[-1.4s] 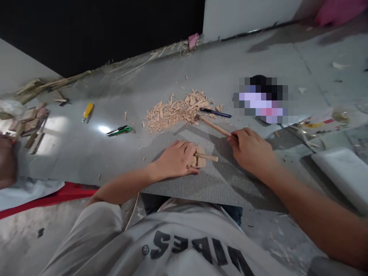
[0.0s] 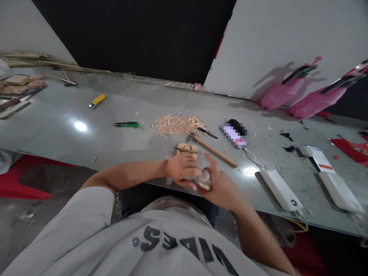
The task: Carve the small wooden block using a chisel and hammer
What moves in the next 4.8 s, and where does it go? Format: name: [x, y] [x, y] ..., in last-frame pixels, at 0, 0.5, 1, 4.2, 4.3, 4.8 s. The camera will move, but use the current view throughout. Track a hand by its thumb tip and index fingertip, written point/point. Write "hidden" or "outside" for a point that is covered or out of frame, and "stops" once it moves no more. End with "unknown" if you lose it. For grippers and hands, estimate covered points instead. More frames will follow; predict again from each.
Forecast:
clear plastic drink bottle: [202, 182] [196, 193] [199, 194] hidden [210, 178] [200, 172]
white bottle cap: [204, 176] [194, 187] [196, 185] [190, 153] [187, 156] [198, 167]
left hand: [197, 191]/[196, 174] [197, 201]/[189, 183] [201, 202]/[191, 181] [187, 158]/[189, 154] [186, 164]/[188, 155] [213, 183]/[196, 167]
right hand: [200, 184]/[203, 153] [184, 200]/[196, 164] [189, 194]/[193, 182] unknown

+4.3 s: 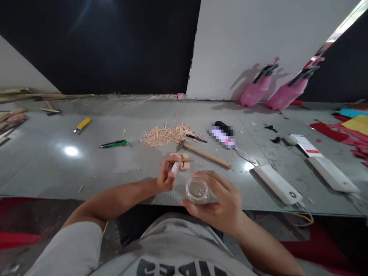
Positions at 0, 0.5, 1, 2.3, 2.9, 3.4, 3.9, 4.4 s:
wooden-handled hammer: [204, 155] [204, 155] [204, 155] [204, 155] [204, 155] [196, 152] [206, 143] [216, 134]
slim chisel: [184, 160] [184, 160] [184, 160] [184, 160] [183, 162] [183, 144] [186, 143] [183, 144]
clear plastic drink bottle: [197, 190] [191, 186] [191, 175] [212, 176] [233, 156] [248, 141] stops
white bottle cap: [175, 168] [188, 177] [187, 168] [211, 169] hidden hidden hidden hidden
left hand: [174, 177]/[178, 166] [205, 192]/[188, 177] [203, 171]/[185, 168] [185, 186]/[189, 175] [179, 168]/[181, 164] [186, 142]/[183, 145] [190, 141]/[185, 148] [190, 139]/[182, 143]
right hand: [182, 198]/[193, 179] [189, 184]/[190, 171] [191, 173]/[188, 164] [203, 176]/[206, 167] unknown

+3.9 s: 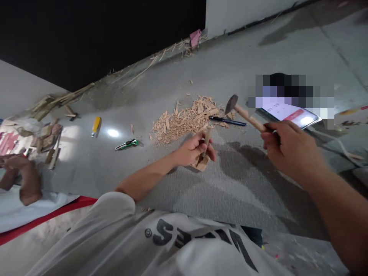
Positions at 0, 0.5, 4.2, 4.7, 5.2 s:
wooden-handled hammer: [241, 131] [263, 114] hidden hidden [251, 146]
slim chisel: [206, 143] [202, 142] [196, 128] [198, 129] [202, 129]
left hand: [211, 144]/[206, 145] [212, 135]/[201, 138] [203, 134]/[204, 128] [206, 132]/[205, 130] [210, 134]/[208, 130]

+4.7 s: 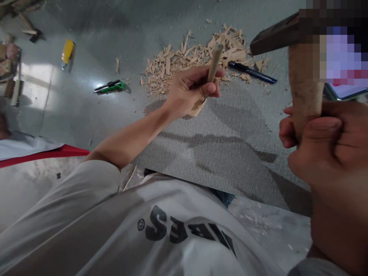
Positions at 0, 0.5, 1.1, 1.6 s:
wooden-handled hammer: hidden [297, 89] [285, 90] hidden
slim chisel: [212, 71] [216, 74] [217, 78] [220, 79]
left hand: [223, 76]/[221, 75] [225, 83]/[224, 79] [224, 86]/[226, 81] [215, 94]/[227, 82]

